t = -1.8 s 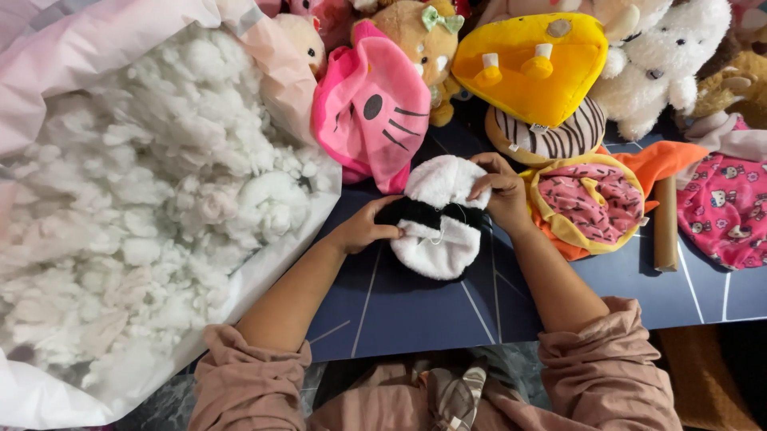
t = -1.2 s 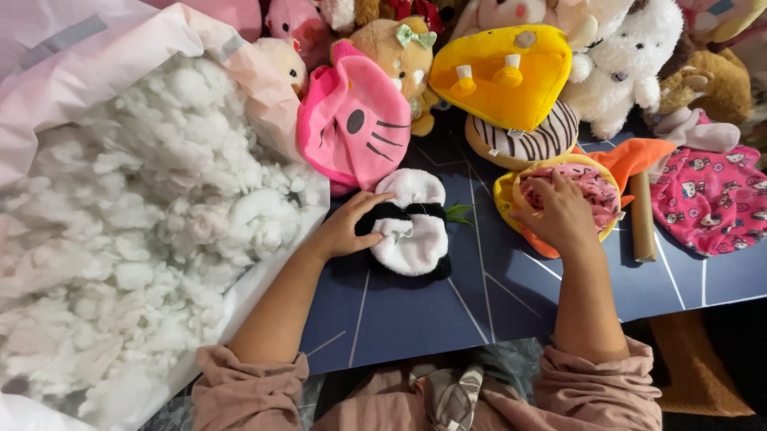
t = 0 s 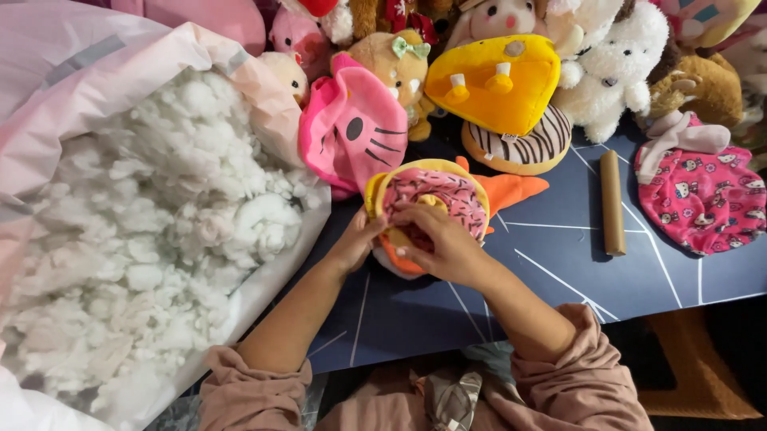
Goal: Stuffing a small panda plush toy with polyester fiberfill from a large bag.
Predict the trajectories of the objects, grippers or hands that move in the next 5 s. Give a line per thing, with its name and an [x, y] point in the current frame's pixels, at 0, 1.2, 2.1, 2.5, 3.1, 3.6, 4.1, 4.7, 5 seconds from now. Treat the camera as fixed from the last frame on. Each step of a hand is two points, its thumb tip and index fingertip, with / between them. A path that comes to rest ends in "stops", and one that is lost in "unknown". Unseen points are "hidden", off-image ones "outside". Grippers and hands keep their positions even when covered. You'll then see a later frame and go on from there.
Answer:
stack of sprinkled donut and orange plush shells: [431, 211] [351, 36] [347, 43] [333, 43] [323, 55] stops
brown cardboard tube: [612, 204] [573, 191] [573, 187] [573, 186] [572, 163] [523, 202] stops
left hand: [389, 217]/[390, 196] [295, 48]/[284, 57] [320, 21]/outside [360, 85]/[353, 46] [265, 220]/[261, 195] [116, 312]/[123, 297] [94, 324]/[40, 315] [133, 287]/[58, 296] [222, 267]/[170, 241]
right hand: [393, 251]/[393, 217] [571, 218]/[581, 194] [568, 220]/[580, 194] [567, 215]/[579, 190] [554, 181]/[580, 164] [582, 180]/[587, 172] [442, 197]/[443, 195] [246, 238]/[260, 162] [259, 265]/[259, 190]

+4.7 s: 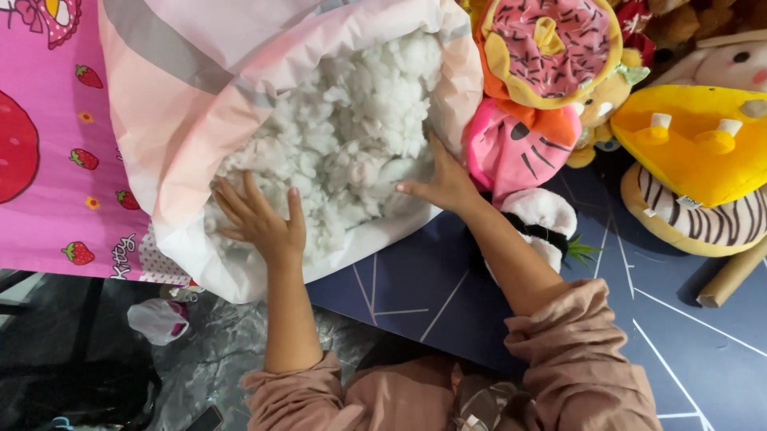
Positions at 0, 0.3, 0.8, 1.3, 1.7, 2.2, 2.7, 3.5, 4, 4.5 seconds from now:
smaller clump of white fiberfill: hidden hidden [384, 178] [400, 181] [399, 191] [479, 192] outside outside outside outside
left hand: [296, 188]/[247, 171] [367, 203]/[341, 164] [358, 173]/[367, 157] [361, 198]/[388, 173] [340, 190]/[369, 162] [398, 235]/[365, 180] [392, 224]/[358, 183] [390, 221]/[354, 182] [406, 223]/[372, 173] [395, 119]/[332, 63]
right hand: [392, 187]/[428, 126] [387, 215]/[414, 151] [362, 193]/[395, 156] [371, 198]/[399, 157] [394, 188]/[406, 166] [482, 175]/[480, 157] outside outside outside [519, 208]/[517, 208]

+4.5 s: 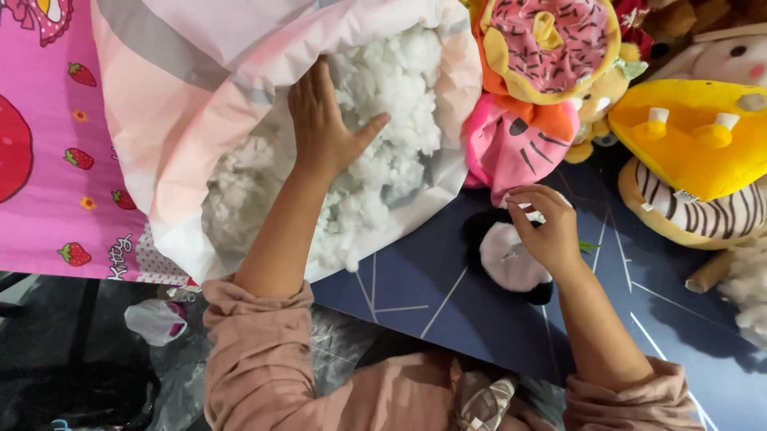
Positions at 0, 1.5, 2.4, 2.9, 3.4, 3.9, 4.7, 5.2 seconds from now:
larger clump of white fiberfill: hidden hidden [368, 139] [393, 121] [523, 119] outside outside outside
left hand: [387, 116]/[322, 60] [329, 143]/[297, 88] [322, 147]/[292, 106] [321, 144]/[294, 108] [325, 143]/[301, 102] [329, 140]/[306, 104] [333, 140]/[309, 105] [348, 148]/[325, 112]
right hand: [510, 203]/[508, 203] [367, 179]/[359, 68] [383, 163]/[384, 128] [409, 142]/[416, 113] [535, 147]/[551, 117] outside outside outside

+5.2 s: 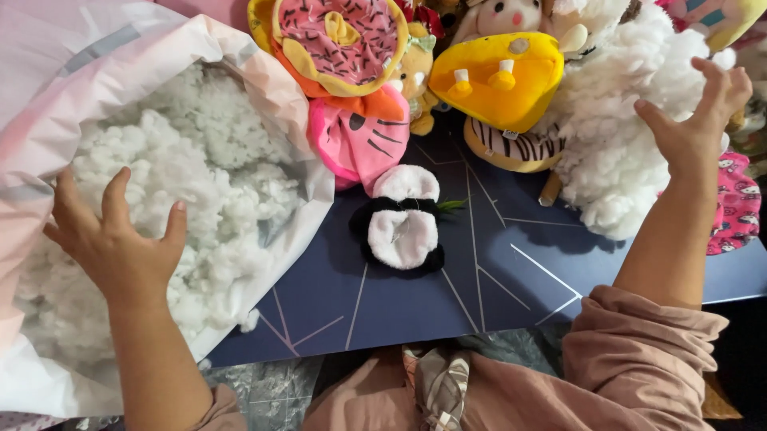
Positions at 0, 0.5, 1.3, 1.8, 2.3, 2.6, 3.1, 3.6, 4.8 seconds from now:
black and white panda plush shell: [403, 218] [403, 218] [405, 223] [406, 220] [407, 218] [408, 218] [406, 220] [387, 217] [402, 220]
larger clump of white fiberfill: [629, 90] [629, 90] [599, 103] [613, 100] [599, 126] [566, 155] [522, 178] [537, 176] [555, 183]
left hand: [175, 202]/[126, 175] [356, 210]/[353, 187] [390, 228]/[373, 197] [385, 221]/[380, 198] [386, 216]/[394, 201] [387, 215]/[393, 199] [387, 218]/[391, 201] [361, 223]/[370, 204] [393, 216]/[391, 206]
right hand: [641, 105]/[688, 64] [679, 82]/[735, 65] [590, 95]/[635, 60] [677, 62]/[692, 36] [553, 136]/[570, 105] [474, 196]/[459, 167] [520, 207]/[528, 194] [474, 194]/[472, 196] [463, 180]/[457, 172]

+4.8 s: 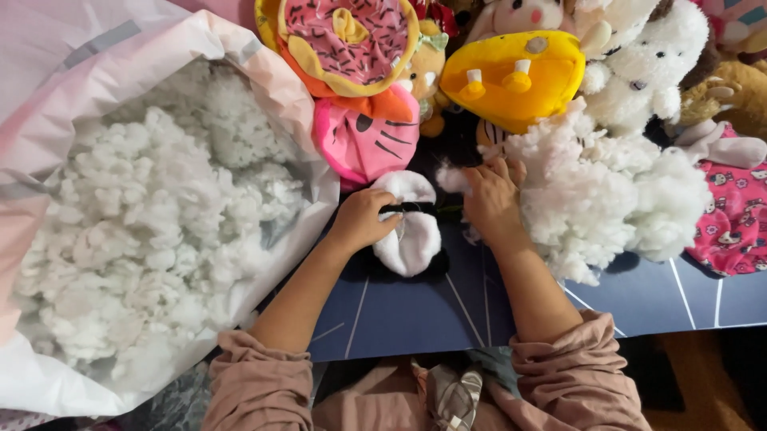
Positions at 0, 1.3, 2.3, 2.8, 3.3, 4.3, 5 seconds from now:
black and white panda plush shell: [406, 224] [428, 222] [424, 219] [429, 218] [420, 219] stops
larger clump of white fiberfill: [568, 189] [504, 180] stops
left hand: [397, 219]/[395, 209] [407, 218]/[409, 207] [398, 236]/[409, 227] [402, 227]/[412, 222] [400, 223]/[397, 214] [416, 219]/[422, 215] [418, 217]/[421, 210]
right hand: [471, 184]/[465, 175] [431, 203]/[438, 173] [445, 218]/[432, 194] [453, 202]/[449, 177] [438, 239]/[420, 212] [441, 227]/[428, 206] [420, 237]/[426, 215]

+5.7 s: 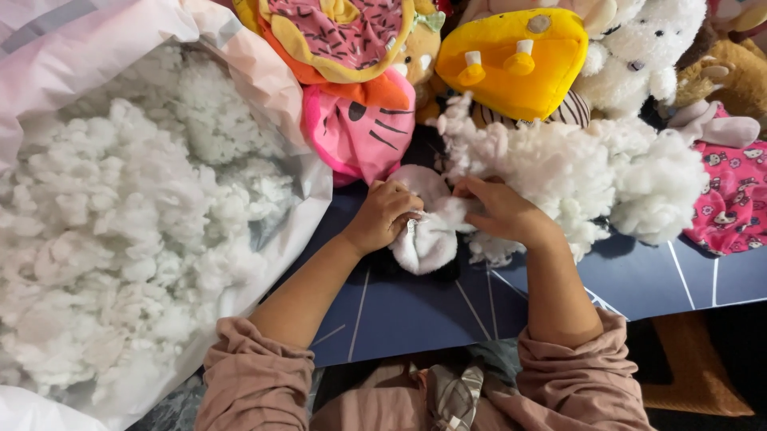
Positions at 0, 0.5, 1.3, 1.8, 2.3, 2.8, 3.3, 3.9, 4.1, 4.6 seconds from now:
black and white panda plush shell: [423, 223] [424, 230] [426, 226] [427, 229] [428, 230] [424, 237] [423, 237] [425, 240] [425, 238] [420, 220]
larger clump of white fiberfill: [536, 178] [536, 178] [557, 198] [550, 197] [535, 191] stops
left hand: [421, 216]/[423, 210] [427, 224]/[429, 219] [420, 219]/[437, 216] [423, 229]/[429, 217] [418, 206]/[411, 216] [411, 229]/[403, 210] [416, 206]/[410, 203] [437, 209]/[435, 211] [433, 210]/[428, 212] [422, 221]/[397, 174]
right hand: [466, 216]/[454, 193] [433, 220]/[426, 219] [493, 178]/[502, 168] [467, 194]/[464, 170] [465, 208]/[442, 186] [446, 213]/[433, 194] [455, 222]/[427, 213] [447, 219]/[422, 186] [443, 220]/[429, 184] [438, 217]/[437, 174]

